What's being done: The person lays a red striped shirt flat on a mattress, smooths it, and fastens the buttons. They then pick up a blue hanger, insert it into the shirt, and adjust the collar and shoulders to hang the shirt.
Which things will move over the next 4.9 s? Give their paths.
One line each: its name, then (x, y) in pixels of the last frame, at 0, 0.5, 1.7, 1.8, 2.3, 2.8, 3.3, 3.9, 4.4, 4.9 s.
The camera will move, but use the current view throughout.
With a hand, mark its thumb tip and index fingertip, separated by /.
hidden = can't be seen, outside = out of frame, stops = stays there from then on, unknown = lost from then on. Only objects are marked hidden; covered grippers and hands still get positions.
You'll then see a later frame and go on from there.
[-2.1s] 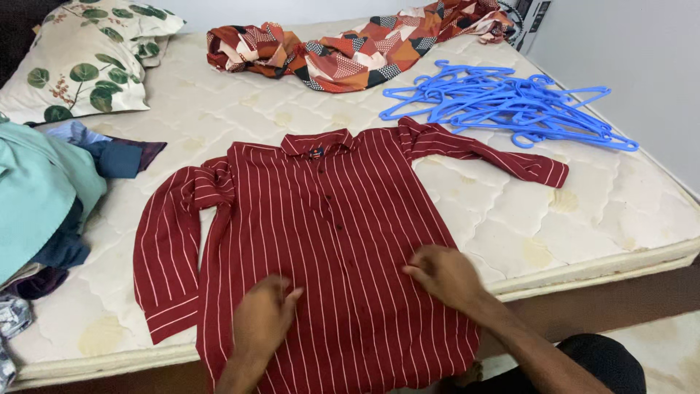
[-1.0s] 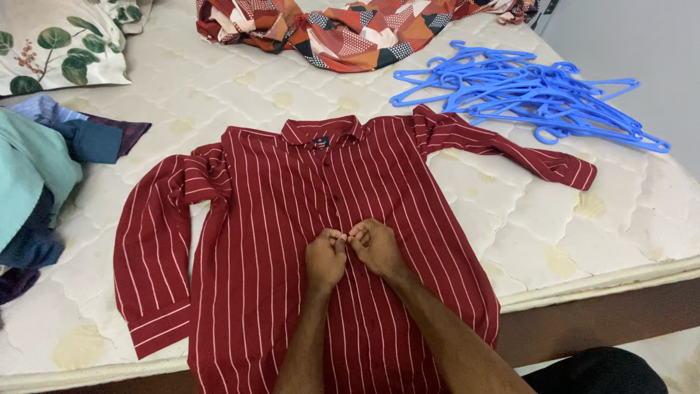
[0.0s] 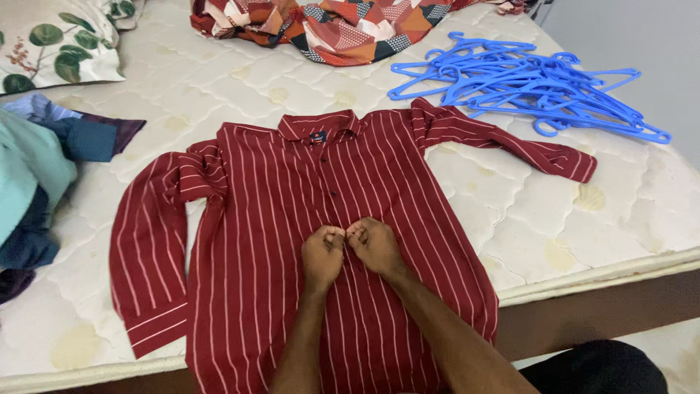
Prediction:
red striped shirt: (340, 241) (338, 239) (335, 228) (336, 227) (334, 232) (334, 232) (334, 232) (333, 232) (335, 232) (335, 243)
left hand: (338, 232)/(342, 235) (341, 232)/(345, 231) (329, 192)/(331, 193) (328, 193)/(330, 194) (328, 195)/(330, 198) (329, 196)/(329, 199) (330, 195)/(330, 198) (328, 197)/(329, 199) (335, 200)/(334, 195) (348, 240)/(336, 218)
right hand: (351, 236)/(350, 233) (348, 236)/(352, 232) (339, 191)/(337, 187) (337, 193)/(338, 189) (338, 200)/(341, 199) (337, 200)/(341, 200) (337, 200)/(342, 200) (337, 200)/(339, 197) (347, 191)/(348, 191) (344, 228)/(347, 214)

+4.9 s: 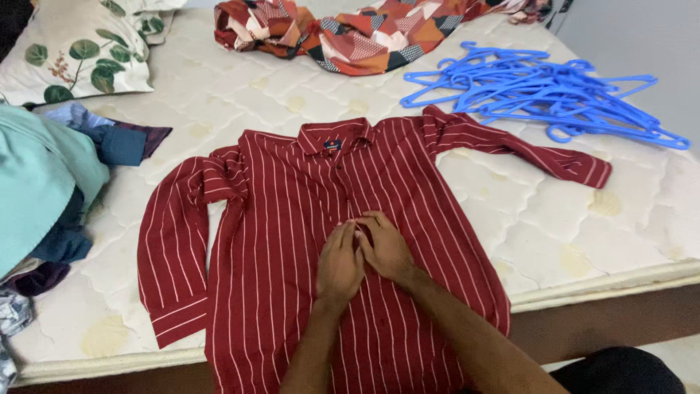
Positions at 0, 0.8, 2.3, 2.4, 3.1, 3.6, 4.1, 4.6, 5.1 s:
red striped shirt: (350, 246) (342, 257) (340, 236) stops
left hand: (363, 243)/(351, 222) (225, 296)/(195, 296) (346, 192)/(326, 182) (346, 192)/(327, 185) (347, 189)/(334, 176) (336, 179)/(334, 177) (337, 176)/(335, 177) stops
right hand: (359, 231)/(361, 218) (459, 275)/(466, 268) (468, 149)/(490, 122) (491, 149)/(499, 141) (390, 174)/(396, 159) (350, 181)/(348, 179) (344, 176)/(347, 174) (345, 177)/(348, 179) (349, 171)/(353, 185)

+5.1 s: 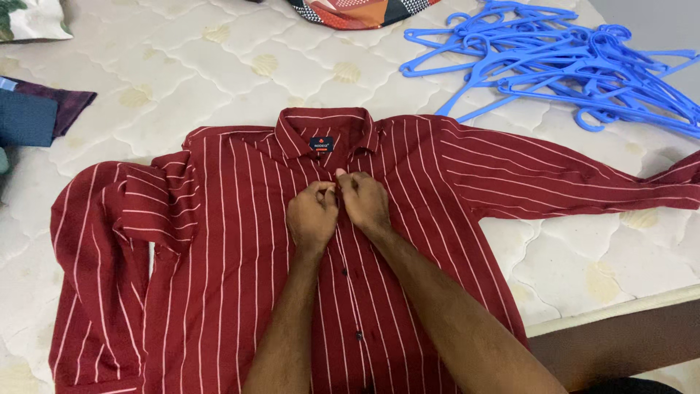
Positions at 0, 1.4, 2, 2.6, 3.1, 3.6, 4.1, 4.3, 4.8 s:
red striped shirt: (334, 267) (350, 313) (358, 327) (355, 324) (361, 348) (358, 324) (355, 338) (354, 335) (357, 342)
left hand: (330, 191)/(331, 187) (356, 283)/(332, 265) (368, 323)/(341, 293) (357, 312)/(341, 312) (140, 329)/(119, 335) (366, 387)/(347, 354) outside outside outside/(372, 384)
right hand: (343, 176)/(347, 194) (348, 278)/(377, 254) (364, 310)/(387, 289) (404, 289)/(411, 289) (510, 257)/(543, 235) (388, 365)/(396, 331) outside outside outside/(416, 371)

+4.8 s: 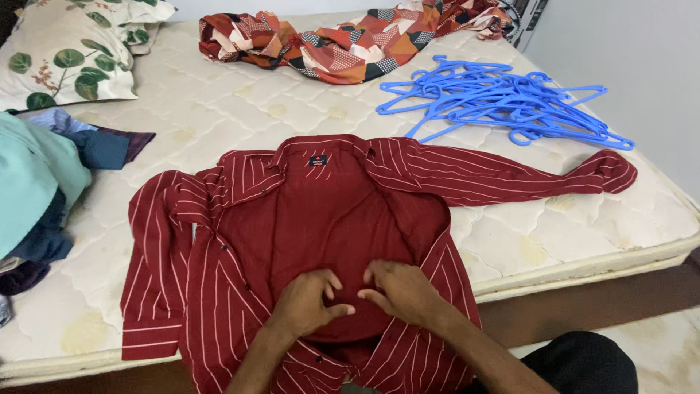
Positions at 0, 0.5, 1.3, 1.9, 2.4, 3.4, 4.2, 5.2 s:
blue plastic hanger: (455, 107) (455, 107) (455, 107) (455, 107) (455, 107) (447, 89) (326, 207) (324, 199)
left hand: (355, 313)/(339, 289) (371, 316)/(362, 298) (362, 253)/(346, 221) (296, 209)/(262, 187) (347, 217)/(309, 195) (358, 224)/(325, 188) (315, 234)/(324, 225) (299, 249)/(286, 236)
right hand: (361, 301)/(373, 285) (373, 294)/(383, 284) (362, 282)/(364, 242) (358, 261)/(363, 237) (369, 199)/(388, 204) (409, 94)/(408, 90) (318, 251)/(316, 244) (318, 257)/(309, 240)

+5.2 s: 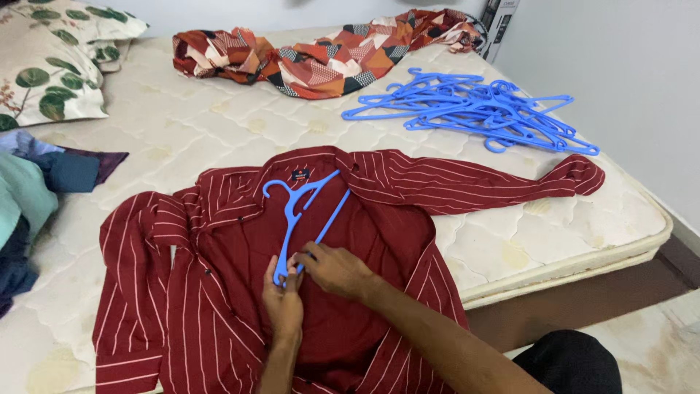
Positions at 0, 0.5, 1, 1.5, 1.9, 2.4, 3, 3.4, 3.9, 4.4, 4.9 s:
red striped shirt: (315, 276) (324, 264) (306, 243) (305, 238) (309, 248) (308, 238) (308, 244) (312, 253) (318, 261) (322, 267) (312, 250)
blue plastic hanger: (314, 213) (307, 186) (317, 163) (310, 170) (311, 173) (314, 163) (313, 155) (311, 161) stops
left hand: (291, 266)/(277, 254) (261, 223)/(263, 213) (269, 202)/(265, 192) (259, 201)/(242, 182) (242, 205)/(223, 188) (305, 185)/(306, 182) (310, 209)/(310, 193) (310, 224)/(298, 212) (315, 242)/(294, 228) (318, 247)/(290, 232) (303, 212)/(297, 193)
right hand: (310, 274)/(300, 256) (321, 238)/(333, 205) (316, 181)/(314, 186) (317, 182)/(315, 188) (314, 184)/(313, 189) (312, 174)/(314, 182) (300, 169)/(303, 179) (312, 204)/(319, 198) (380, 213)/(400, 192) (355, 276)/(372, 271) (327, 176)/(339, 165)

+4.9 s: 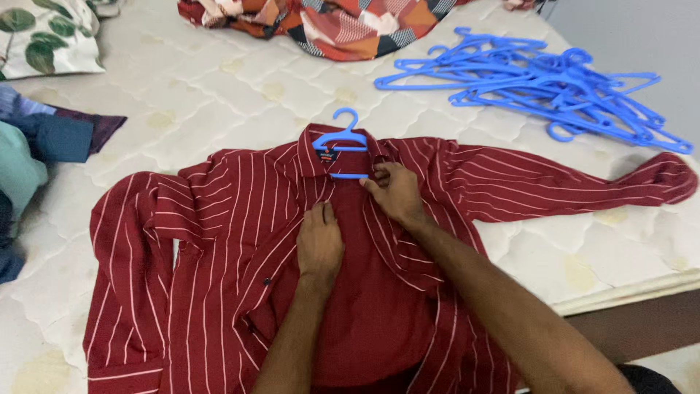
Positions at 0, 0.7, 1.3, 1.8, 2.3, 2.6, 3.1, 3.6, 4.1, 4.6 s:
red striped shirt: (339, 268) (330, 251) (332, 253) (331, 254) (330, 255) (328, 256) (332, 253) (334, 258) stops
left hand: (330, 222)/(324, 199) (336, 175)/(326, 178) (321, 172)/(314, 178) (320, 174)/(311, 175) (326, 174)/(320, 175) (340, 165)/(331, 166) (340, 169)/(337, 168) (339, 173)/(338, 173) stops
right hand: (363, 180)/(377, 166) (355, 163)/(368, 163) (373, 169)/(392, 152) (383, 170)/(413, 140) (398, 162)/(423, 144) (357, 159)/(371, 154) (350, 165)/(354, 166) (350, 174)/(350, 174) (349, 175)/(349, 171) (359, 172)/(347, 175)

